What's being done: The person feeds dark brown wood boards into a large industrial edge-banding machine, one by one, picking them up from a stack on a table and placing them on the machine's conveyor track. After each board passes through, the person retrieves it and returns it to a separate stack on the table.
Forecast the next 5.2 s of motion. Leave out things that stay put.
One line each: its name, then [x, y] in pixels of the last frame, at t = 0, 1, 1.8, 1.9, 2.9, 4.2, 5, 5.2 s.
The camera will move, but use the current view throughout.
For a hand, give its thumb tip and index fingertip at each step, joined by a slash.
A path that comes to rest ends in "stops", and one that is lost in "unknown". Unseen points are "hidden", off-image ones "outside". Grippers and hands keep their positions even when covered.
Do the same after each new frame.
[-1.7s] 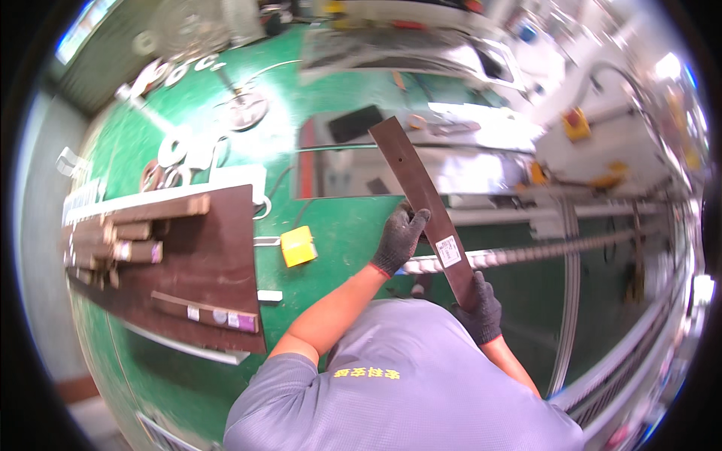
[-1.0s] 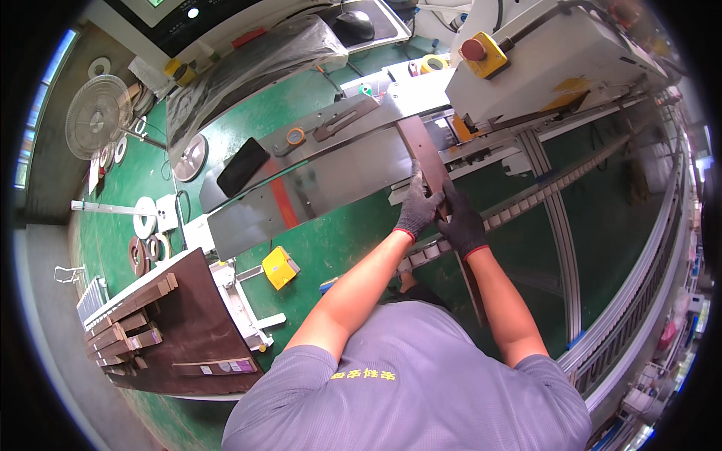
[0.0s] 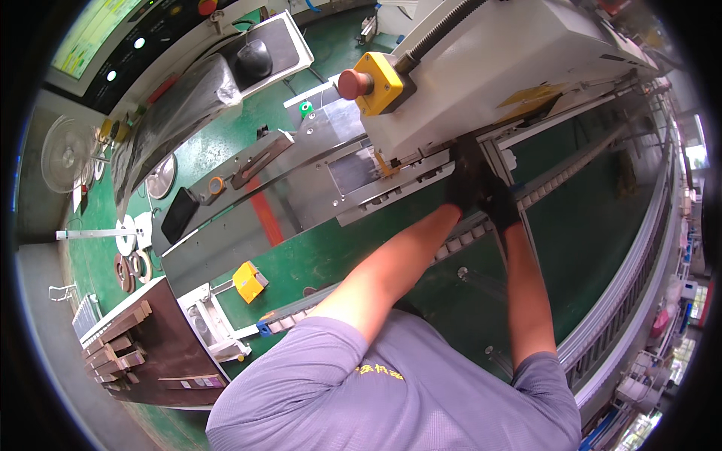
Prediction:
narrow brown board with white and purple labels: [192, 383] [205, 375] [197, 392] [196, 390] [345, 299] [426, 186] hidden hidden
left hand: [482, 174]/[471, 161] [240, 348]/[242, 365] [190, 411]/[191, 401] [189, 406]/[192, 397] [330, 246]/[296, 219] [413, 169]/[406, 161] [241, 322]/[232, 315] [240, 384]/[236, 382]
right hand: [478, 199]/[482, 174] [235, 320]/[223, 308] [226, 335]/[221, 320] [228, 332]/[224, 317] [329, 248]/[323, 214] [414, 187]/[416, 158] [383, 217]/[383, 197] [327, 258]/[319, 241]

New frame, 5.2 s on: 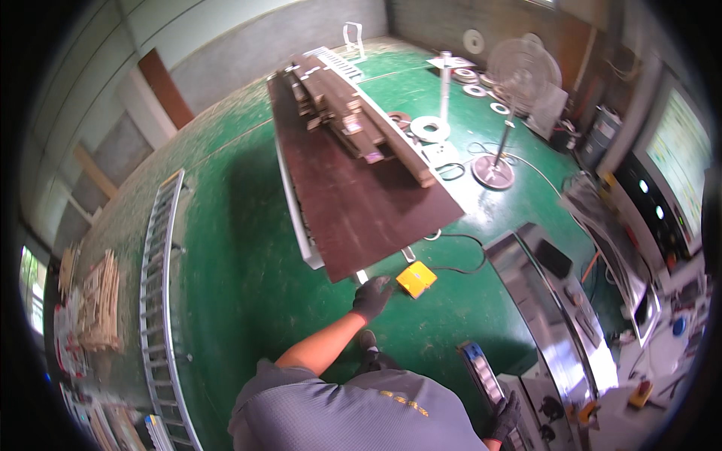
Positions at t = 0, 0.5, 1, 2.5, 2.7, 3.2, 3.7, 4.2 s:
long brown board with white label: hidden hidden hidden [291, 86] [296, 89] [287, 91] [294, 111] [317, 151]
longest brown board with white label: hidden hidden hidden hidden hidden [283, 94] [288, 112] [297, 141]
left hand: [393, 288]/[390, 279] [354, 309]/[353, 307] [260, 355]/[257, 357] [295, 95]/[305, 90] [299, 97]/[313, 90] [284, 97]/[295, 95] [287, 114]/[298, 111] [310, 157]/[322, 153]
right hand: [503, 399]/[514, 391] [412, 295]/[422, 277] [340, 232]/[353, 214] [305, 157]/[316, 161] [287, 141]/[292, 148] [284, 114]/[283, 118] [287, 130]/[288, 129] [273, 163]/[270, 161]

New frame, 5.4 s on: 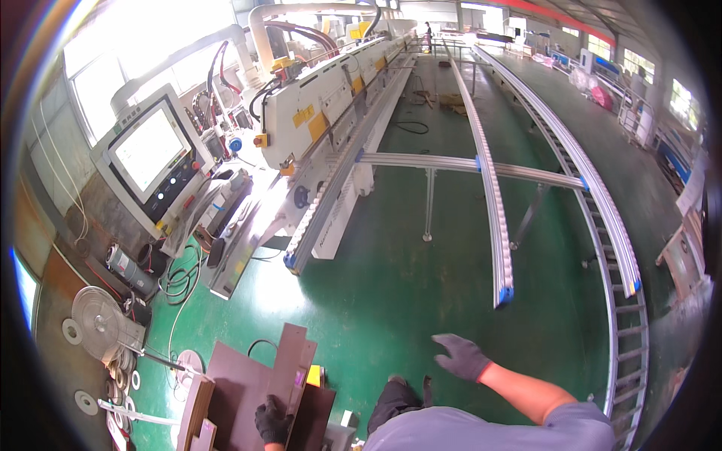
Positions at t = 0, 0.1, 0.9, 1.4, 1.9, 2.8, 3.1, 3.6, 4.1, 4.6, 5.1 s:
long brown board with white label: [281, 400] [293, 368] [326, 191] [312, 185] [312, 180] [346, 146] [353, 138] [354, 126] [356, 115] [357, 103] [357, 103]
long brown board with white label: hidden hidden [272, 449] [272, 449] [272, 449] [272, 449] [272, 449] [280, 444] [282, 357] [281, 222] [317, 192]
left hand: [293, 414]/[269, 397] [308, 403]/[288, 382] [311, 215]/[290, 217] [315, 202]/[297, 208] [316, 184]/[308, 191] [319, 162]/[312, 163] [257, 287]/[253, 300] [317, 402]/[325, 401] [299, 327]/[300, 315] [264, 259]/[272, 259] [309, 203]/[289, 209]
right hand: [438, 361]/[434, 343] [393, 348]/[380, 320] [388, 232]/[377, 207] [333, 212]/[321, 190] [327, 193]/[318, 184] [349, 162]/[342, 156] [341, 169]/[333, 160] [288, 249]/[269, 251] [291, 291]/[289, 291] [330, 196]/[333, 199] [368, 203]/[365, 204]

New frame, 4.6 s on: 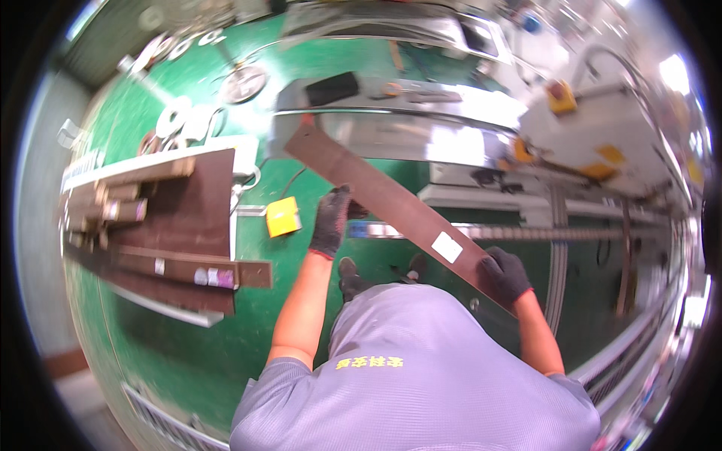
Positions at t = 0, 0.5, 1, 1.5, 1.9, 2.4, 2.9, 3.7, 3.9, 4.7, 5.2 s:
long brown board with white label: [412, 216] [494, 235] [511, 220] [554, 236] [573, 216] hidden hidden hidden hidden hidden hidden
long brown board with white and purple labels: [175, 268] [175, 268] [175, 268] [175, 268] [175, 268] [175, 268] [171, 263] [194, 326] [222, 368] [236, 259] [449, 216]
left hand: [350, 189]/[360, 196] [480, 206]/[467, 170] [497, 206]/[485, 174] [534, 216]/[531, 198] [547, 201]/[547, 182] [314, 273]/[311, 267] [324, 337]/[319, 336] [231, 342]/[231, 330] [219, 367]/[217, 355] [232, 223]/[248, 221] [442, 198]/[431, 195]
right hand: [487, 260]/[486, 259] [488, 292]/[488, 284] [498, 281]/[500, 279] [537, 276]/[539, 276] [562, 242]/[566, 234] [305, 240]/[284, 212] [240, 266]/[218, 243] [314, 259]/[268, 239] [333, 255]/[273, 258] [342, 240]/[315, 211] [447, 285]/[469, 252]

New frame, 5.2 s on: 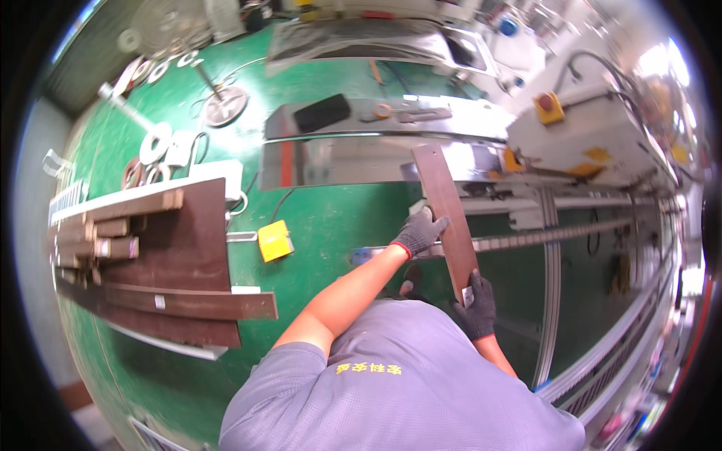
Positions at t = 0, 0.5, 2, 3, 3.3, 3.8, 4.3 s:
long brown board with white and purple labels: [455, 239] [478, 235] [574, 255] hidden hidden hidden hidden
longest brown board with white label: [180, 302] [180, 302] [180, 302] [213, 275] [265, 261] [449, 224] [469, 239]
left hand: [446, 221]/[434, 218] [472, 207]/[459, 173] [416, 171]/[397, 157] [266, 269]/[280, 255] [206, 278]/[215, 265] [425, 211]/[425, 219] [453, 213]/[437, 177]
right hand: [455, 304]/[475, 271] [466, 243]/[490, 217] [533, 218]/[548, 211] [292, 253]/[291, 242] [445, 219]/[449, 219] [490, 278]/[491, 285] [480, 307]/[478, 300]

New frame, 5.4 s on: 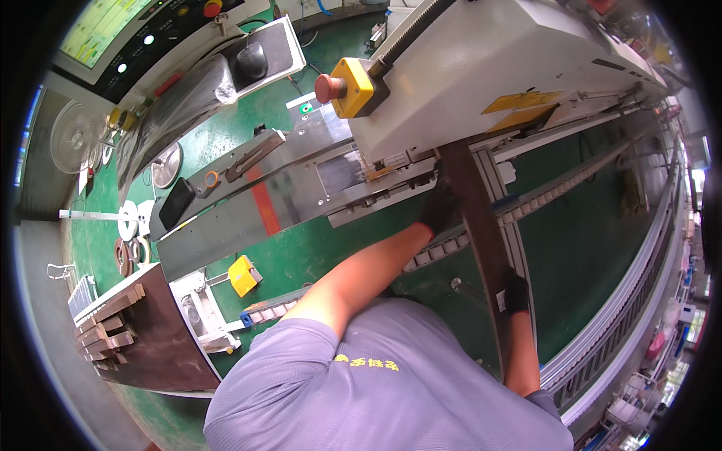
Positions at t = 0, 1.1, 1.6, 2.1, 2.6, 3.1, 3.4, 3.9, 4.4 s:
bunch of short brown boards: hidden hidden hidden hidden [125, 348] [134, 359] [155, 368] [198, 380] [181, 374]
left hand: [461, 195]/[452, 171] [203, 353]/[194, 357] [245, 407]/[244, 410] [189, 408]/[187, 409] [126, 360]/[123, 362] [134, 359]/[131, 358] [155, 364]/[147, 359] [202, 387]/[194, 371] [199, 388]/[199, 369]
right hand: [505, 276]/[503, 277] [211, 327]/[200, 315] [216, 359]/[203, 344] [211, 367]/[204, 351] [134, 359]/[135, 353] [136, 357]/[135, 344] [163, 374]/[160, 356] [209, 389]/[212, 379] [217, 396]/[205, 385]

